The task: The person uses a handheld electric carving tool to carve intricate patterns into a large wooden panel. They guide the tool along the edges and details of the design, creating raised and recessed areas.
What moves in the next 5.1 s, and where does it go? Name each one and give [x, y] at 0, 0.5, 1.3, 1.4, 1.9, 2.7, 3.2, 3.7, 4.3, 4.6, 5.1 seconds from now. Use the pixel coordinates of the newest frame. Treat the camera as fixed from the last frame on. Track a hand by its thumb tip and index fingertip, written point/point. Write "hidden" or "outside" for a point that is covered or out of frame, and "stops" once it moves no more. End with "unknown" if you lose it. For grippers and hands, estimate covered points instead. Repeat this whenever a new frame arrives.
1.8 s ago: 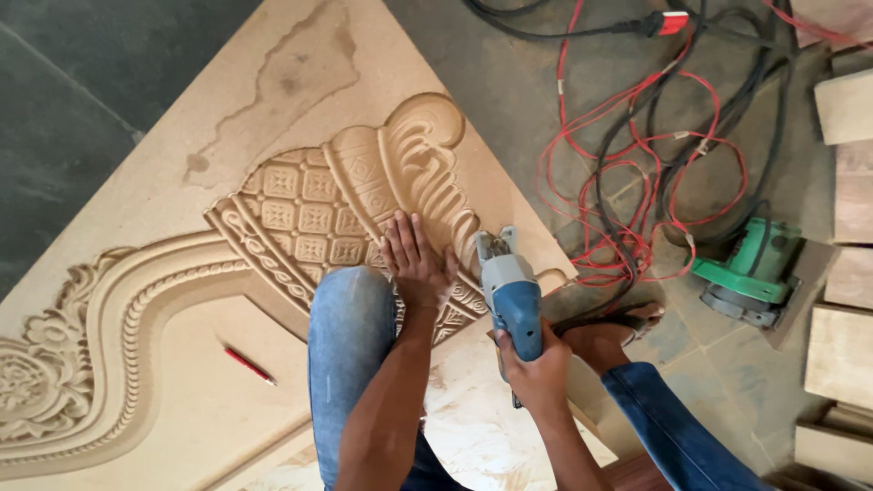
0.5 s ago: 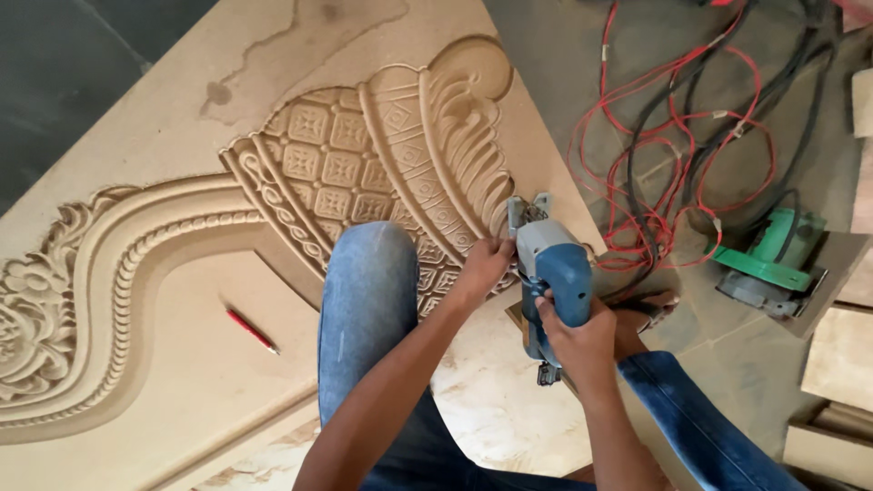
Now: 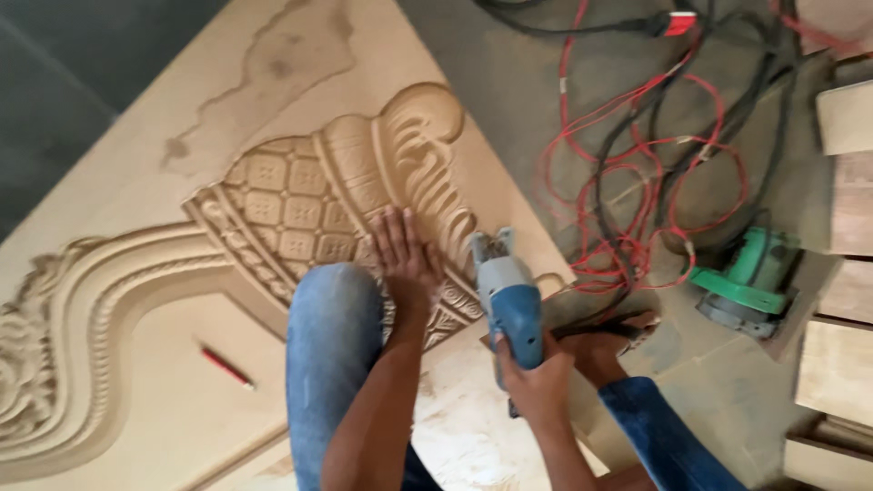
blue and grey electric jigsaw: [510, 297] [514, 295] [516, 290] [515, 290] [520, 287] [522, 284] [520, 285] [523, 282] [519, 279] stops
right hand: [498, 335]/[513, 326] [502, 336]/[516, 327] [509, 334]/[527, 325] [509, 333]/[528, 321] [520, 333]/[537, 323] [531, 327]/[546, 318] [527, 329]/[540, 315] [533, 327]/[549, 313] [538, 324]/[553, 311] [536, 324]/[553, 314] [535, 321]/[550, 305]

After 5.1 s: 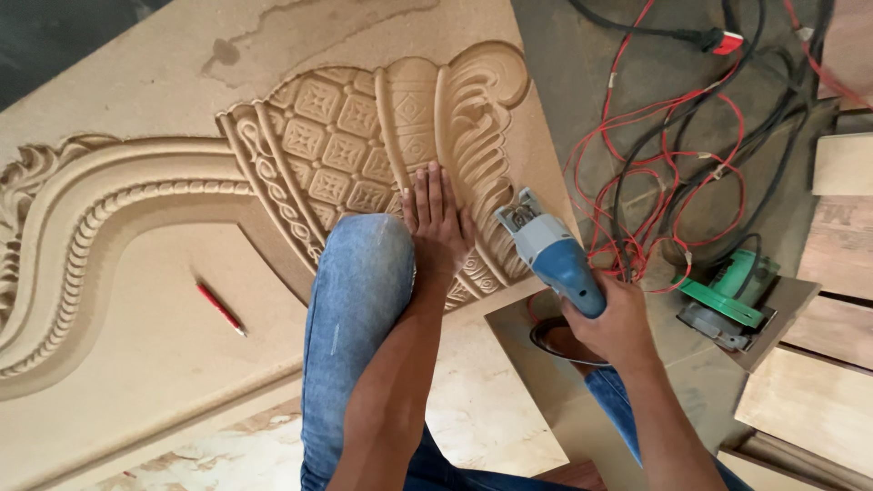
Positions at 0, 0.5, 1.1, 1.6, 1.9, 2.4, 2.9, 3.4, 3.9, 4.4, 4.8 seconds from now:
right hand: [565, 298]/[580, 284] [563, 297]/[578, 284] [564, 295]/[578, 280] [569, 295]/[581, 280] [571, 294]/[586, 281] [556, 297]/[572, 281] [558, 291]/[577, 280] [561, 290]/[579, 276] [566, 286]/[583, 271] [571, 295]/[590, 264] [569, 291]/[585, 254]

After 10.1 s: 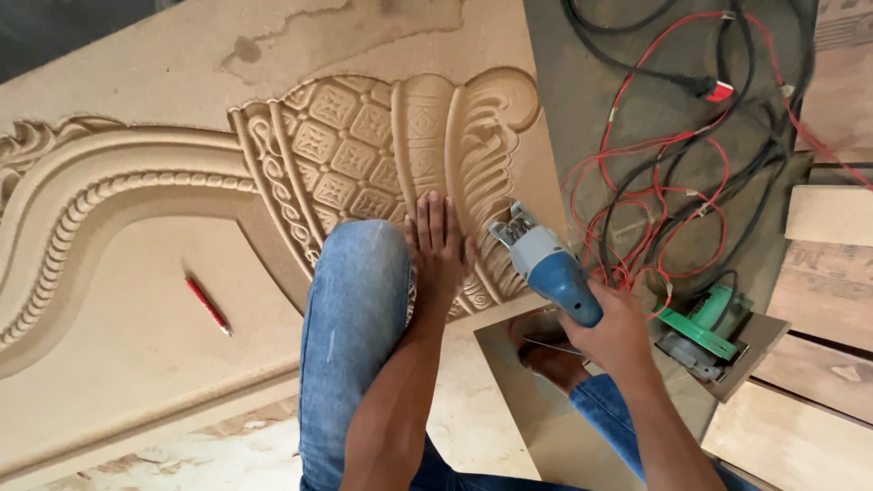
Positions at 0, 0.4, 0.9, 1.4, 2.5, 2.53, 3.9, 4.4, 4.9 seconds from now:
blue and grey electric jigsaw: [548, 265] [546, 262] [543, 263] [541, 261] [531, 259] stops
right hand: [561, 308]/[574, 284] [558, 309]/[568, 283] [551, 309]/[565, 294] [548, 305]/[560, 292] [520, 297]/[530, 293] [520, 298]/[529, 295] [514, 286]/[518, 288] stops

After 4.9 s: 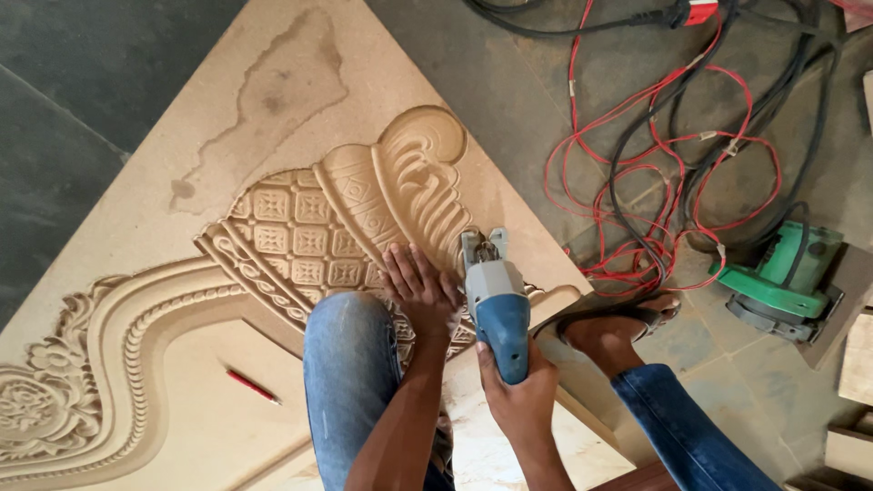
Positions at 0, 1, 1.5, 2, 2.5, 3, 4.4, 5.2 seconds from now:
blue and grey electric jigsaw: [498, 304] [500, 304] [499, 301] [507, 299] [501, 294] [503, 290] stops
right hand: [481, 344]/[493, 344] [483, 346]/[498, 344] [483, 345]/[494, 345] [493, 346]/[506, 340] [493, 342]/[509, 331] [494, 336]/[513, 327] [502, 335]/[521, 327] [495, 331]/[515, 326]

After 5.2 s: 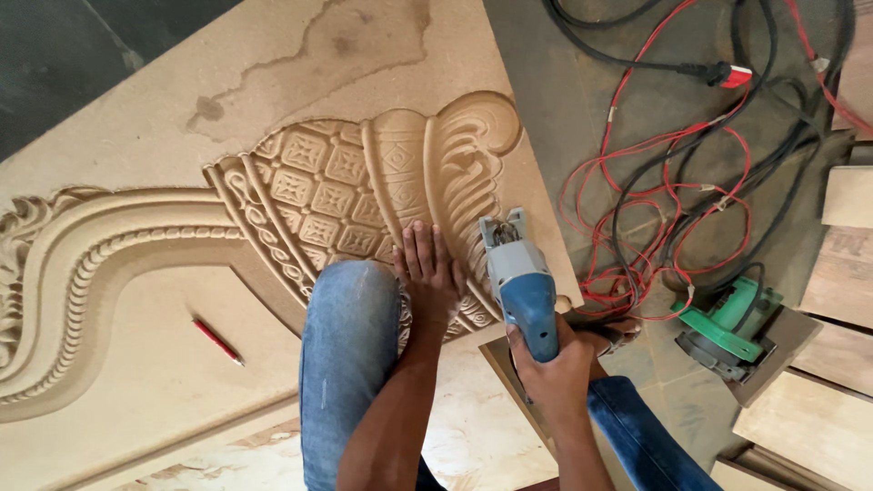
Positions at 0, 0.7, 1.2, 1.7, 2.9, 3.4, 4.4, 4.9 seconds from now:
blue and grey electric jigsaw: [522, 282] [526, 279] [531, 278] [537, 276] [545, 269] [546, 264] [552, 255] [559, 246]
left hand: [455, 258]/[434, 228] [458, 255]/[439, 224] [462, 253]/[443, 222] [465, 255]/[447, 224] [468, 250]/[451, 220] stops
right hand: [510, 325]/[528, 323] [521, 321]/[539, 316] [528, 323]/[542, 320] [537, 324]/[554, 312] [557, 316]/[571, 303] [562, 310]/[575, 296] [577, 305]/[587, 282] [610, 304]/[595, 263]

